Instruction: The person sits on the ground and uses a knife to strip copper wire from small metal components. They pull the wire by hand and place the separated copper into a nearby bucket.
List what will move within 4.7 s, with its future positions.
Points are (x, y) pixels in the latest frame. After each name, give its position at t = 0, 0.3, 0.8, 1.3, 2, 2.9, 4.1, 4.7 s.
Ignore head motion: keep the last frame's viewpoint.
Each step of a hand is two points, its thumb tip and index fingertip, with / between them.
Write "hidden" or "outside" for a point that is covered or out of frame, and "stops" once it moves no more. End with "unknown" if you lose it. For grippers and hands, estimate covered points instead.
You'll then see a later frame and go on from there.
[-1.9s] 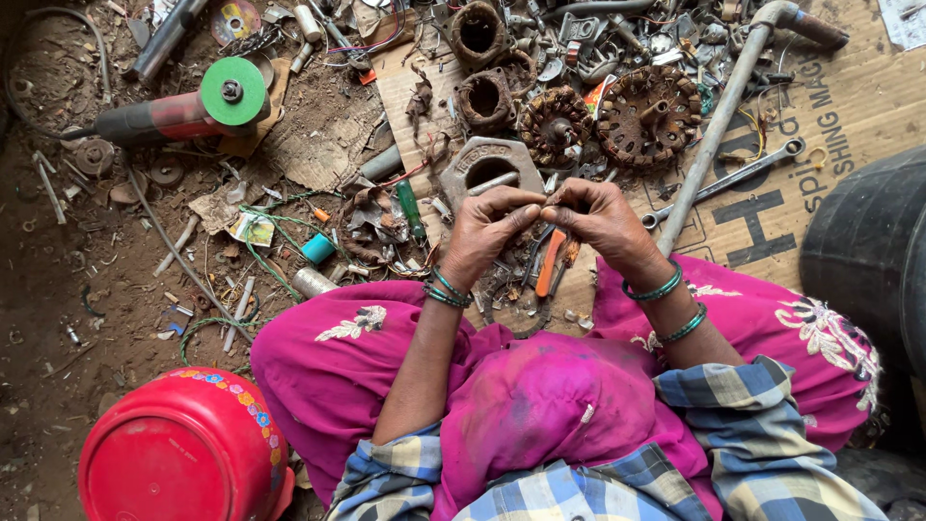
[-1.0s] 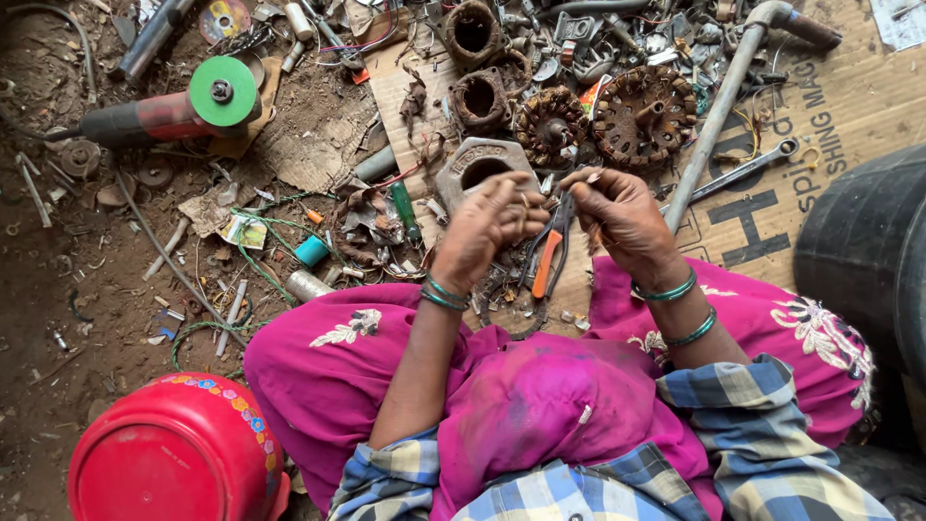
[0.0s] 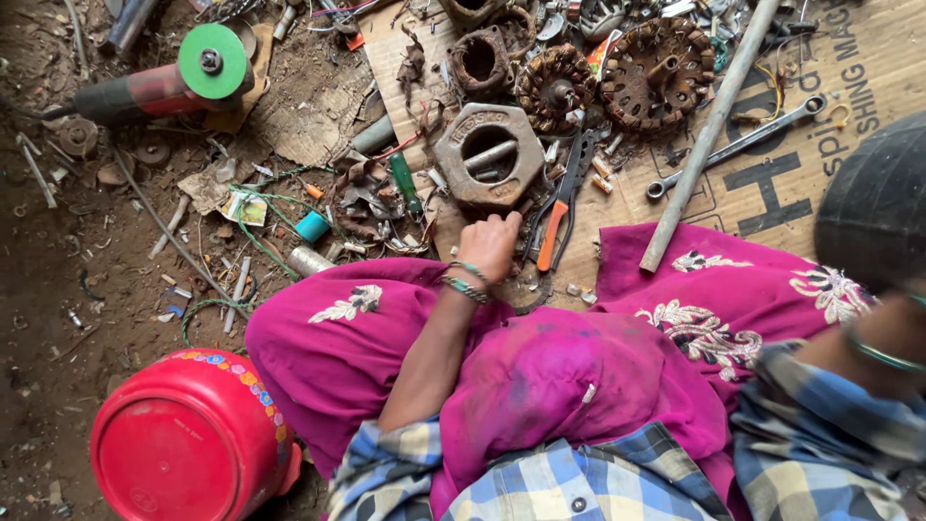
orange-handled knife: (560, 205) (560, 205) (560, 205) (560, 205) (560, 205) (558, 209) (766, 140) (766, 140)
dark metal pliers: (546, 211) (546, 211) (546, 211) (546, 211) (546, 211) (546, 211) (629, 149) (721, 149)
left hand: (510, 239)/(512, 228) (500, 229)/(504, 230) (413, 209)/(416, 211) (536, 213)/(544, 199) (530, 216)/(532, 216) (514, 224)/(515, 228) (602, 233)/(607, 215) (564, 191)/(575, 155)
right hand: (809, 152)/(833, 123) (601, 186)/(593, 168) (589, 199)/(591, 198) (655, 158)/(651, 156) (798, 121)/(799, 105) (559, 195)/(583, 201) (618, 152)/(621, 158) (620, 144)/(611, 131)

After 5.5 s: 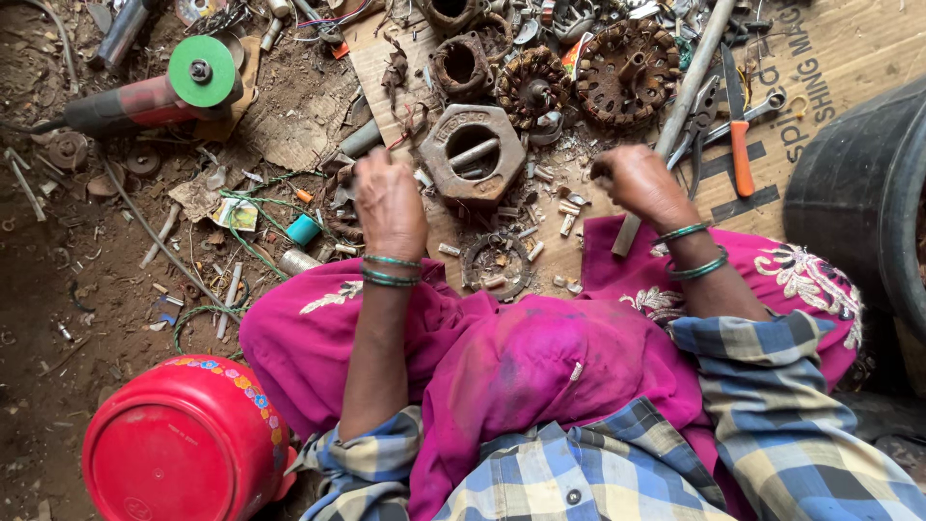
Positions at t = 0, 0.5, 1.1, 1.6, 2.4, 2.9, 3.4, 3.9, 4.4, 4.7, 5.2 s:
ring-shaped copper coil: hidden hidden hidden hidden outside outside outside outside outside outside (559, 125)
rusty square motor stator: (451, 9) (451, 9) (451, 9) (451, 9) (451, 9) (451, 9) (451, 9) (451, 9) outside outside outside
small copper wire bundle: hidden hidden hidden (537, 173) (499, 204) (861, 42) hidden hidden hidden hidden hidden
left hand: (397, 182)/(404, 167) (533, 257)/(540, 245) (466, 240)/(469, 246) (475, 247)/(471, 245) (492, 211)/(491, 207) (453, 182)/(447, 161) (341, 117)/(327, 108) (341, 90)/(328, 81) (349, 87)/(336, 78) (358, 85)/(347, 77) (503, 121)/(494, 75)
right hand: (595, 183)/(595, 172) (562, 210)/(568, 192) (533, 191)/(533, 156) (542, 175)/(539, 165) (507, 218)/(495, 203) (812, 70)/(810, 61) (713, 34)/outside outside outside outside (564, 119)/(555, 101)

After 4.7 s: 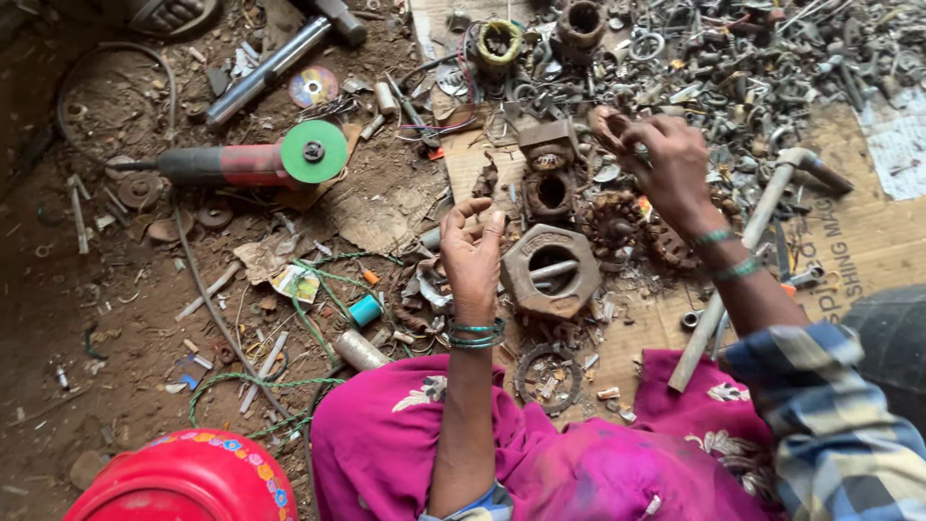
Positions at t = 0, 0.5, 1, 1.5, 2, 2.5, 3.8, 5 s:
long grey pipe with elbow: (747, 246) (747, 246) (747, 246) (747, 246) (747, 246) (747, 246) (747, 246) (769, 273)
ring-shaped copper coil: (613, 130) (642, 274) (620, 302) (620, 300) (611, 301) (619, 280) (524, 279) (537, 233)
left hand: (501, 213)/(488, 202) (643, 283)/(641, 241) (647, 290)/(644, 273) (655, 288)/(665, 279) (635, 269)/(644, 284) (667, 306)/(659, 285) (532, 232)/(533, 211) (570, 253)/(561, 238)
right hand: (618, 157)/(628, 146) (690, 291)/(677, 270) (676, 297)/(685, 265) (693, 280)/(687, 274) (686, 281)/(673, 272) (710, 278)/(700, 273) (622, 326)/(612, 328) (715, 337)/(745, 332)

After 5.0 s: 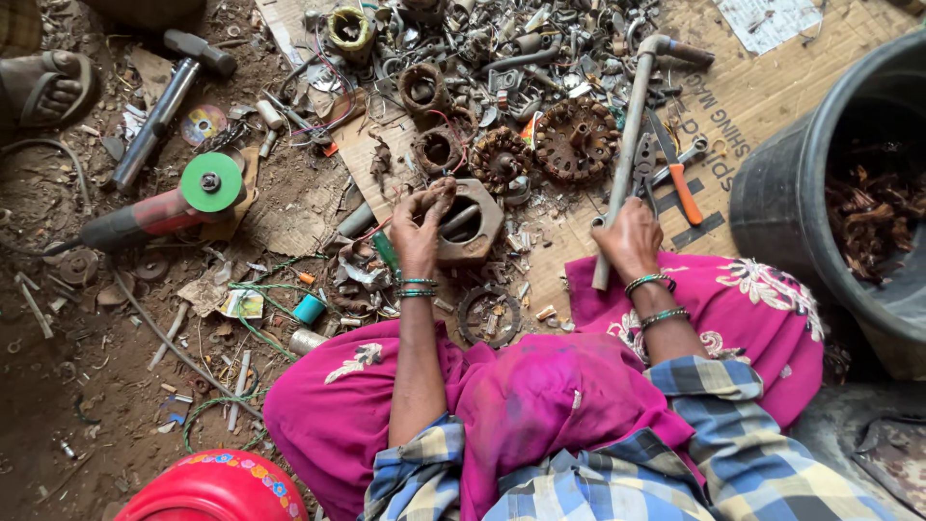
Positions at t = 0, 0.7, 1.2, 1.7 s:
long grey pipe with elbow: (625, 156) (707, 93) (737, 76) (730, 96)
right hand: (602, 231)/(626, 216) (685, 154)/(688, 154) (723, 151)/(735, 149) (623, 205)/(682, 181)

